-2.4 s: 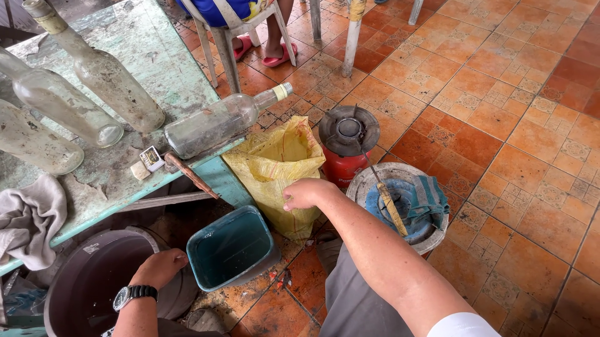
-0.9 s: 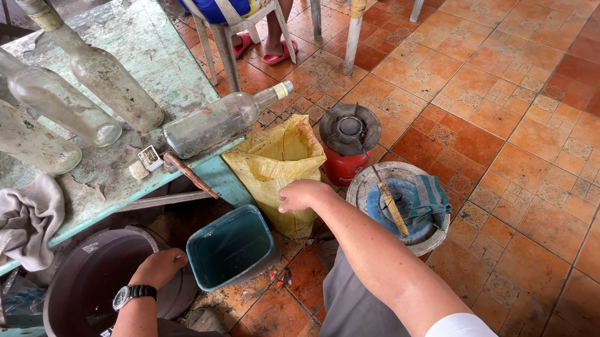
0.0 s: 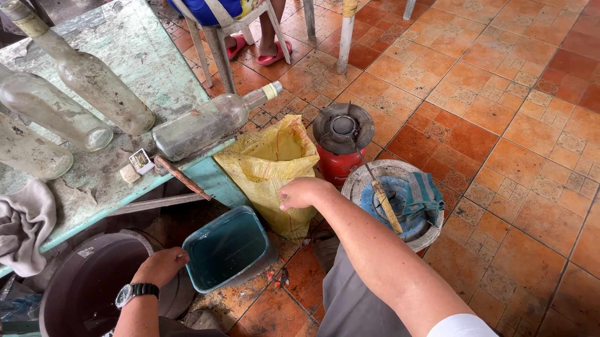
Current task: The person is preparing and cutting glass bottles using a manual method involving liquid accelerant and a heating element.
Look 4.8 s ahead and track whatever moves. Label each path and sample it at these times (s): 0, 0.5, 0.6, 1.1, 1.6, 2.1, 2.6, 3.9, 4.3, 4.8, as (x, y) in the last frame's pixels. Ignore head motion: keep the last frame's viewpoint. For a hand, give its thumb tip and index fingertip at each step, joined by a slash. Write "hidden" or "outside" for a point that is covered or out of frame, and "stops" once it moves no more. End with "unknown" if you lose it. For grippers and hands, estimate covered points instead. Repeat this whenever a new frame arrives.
left hand: (186, 256)/(187, 259) (187, 257)/(189, 261) (187, 257)/(188, 261) (182, 259)/(182, 263) (179, 266)/(180, 269) (174, 269)/(176, 277) (176, 269)/(179, 274) (183, 260)/(186, 265) stops
right hand: (282, 209)/(283, 199) (279, 209)/(281, 199) (278, 210)/(280, 199) (272, 212)/(274, 203) (307, 159)/(306, 171) (335, 161)/(331, 163) (340, 157)/(333, 155) stops

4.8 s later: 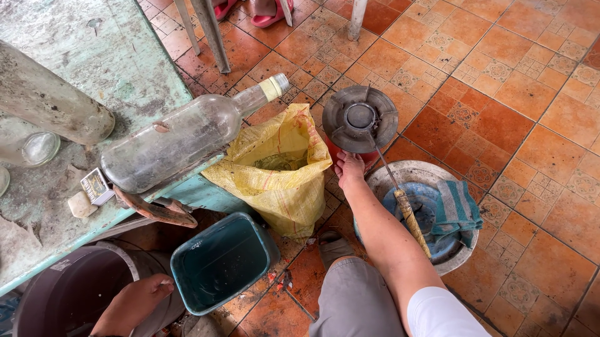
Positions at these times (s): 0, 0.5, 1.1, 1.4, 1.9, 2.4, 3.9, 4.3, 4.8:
left hand: (170, 285)/(174, 288) (174, 284)/(178, 285) (174, 285)/(177, 287) (172, 290)/(173, 294) (172, 281)/(162, 296) (184, 284)/(191, 268) (180, 282)/(186, 280) (178, 285)/(184, 284) (181, 294)/(188, 292)
right hand: (351, 149)/(344, 149) (349, 148)/(345, 148) (351, 148)/(346, 150) (345, 158)/(343, 154) (349, 177)/(336, 182) (296, 252)/(306, 262) (263, 288)/(266, 275) (270, 291)/(273, 279) (274, 286)/(282, 281)

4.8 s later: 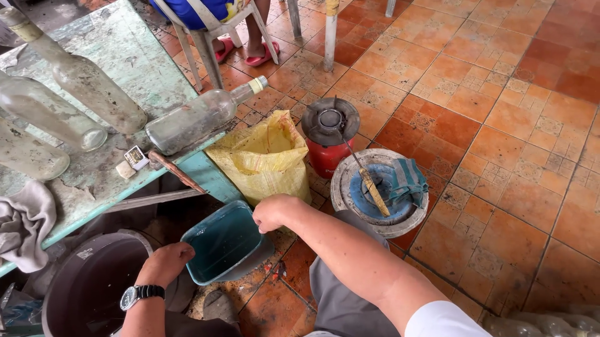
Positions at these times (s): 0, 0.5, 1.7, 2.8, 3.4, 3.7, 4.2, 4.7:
left hand: (190, 251)/(195, 254) (188, 247)/(191, 251) (182, 252)/(184, 256) (187, 245)/(192, 248) (186, 243)/(190, 247) (185, 245)/(186, 251) (178, 251)/(186, 250) (184, 241)/(186, 243)
right hand: (263, 230)/(270, 230) (257, 229)/(266, 229) (254, 233)/(259, 233) (247, 229)/(258, 229) (250, 224)/(255, 225) (258, 227)/(262, 227) (265, 232)/(269, 232) (257, 210)/(264, 211)

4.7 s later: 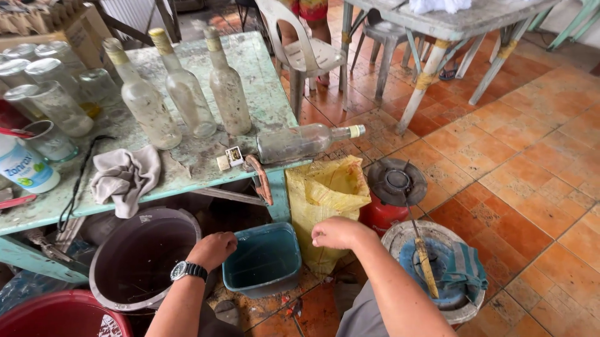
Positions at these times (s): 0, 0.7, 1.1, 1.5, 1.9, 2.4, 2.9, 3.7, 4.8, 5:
metal heating rod with wooden handle: (418, 238) (418, 238) (418, 238) (421, 237) (419, 231) (424, 228) (413, 178) (335, 210) stops
left hand: (233, 242)/(233, 245) (230, 244)/(231, 247) (222, 249)/(224, 251) (225, 249)/(225, 253) (257, 228)/(257, 222) (273, 191)/(272, 180) (286, 153)/(279, 129) (292, 153)/(286, 123) (287, 155)/(283, 132) (295, 157)/(287, 130)
right hand: (314, 241)/(318, 244) (334, 234)/(333, 233) (394, 210)/(391, 205) (428, 253)/(438, 245) (417, 251)/(429, 254) (426, 248)/(435, 251) (418, 216)/(408, 225) (343, 238)/(336, 255) stops

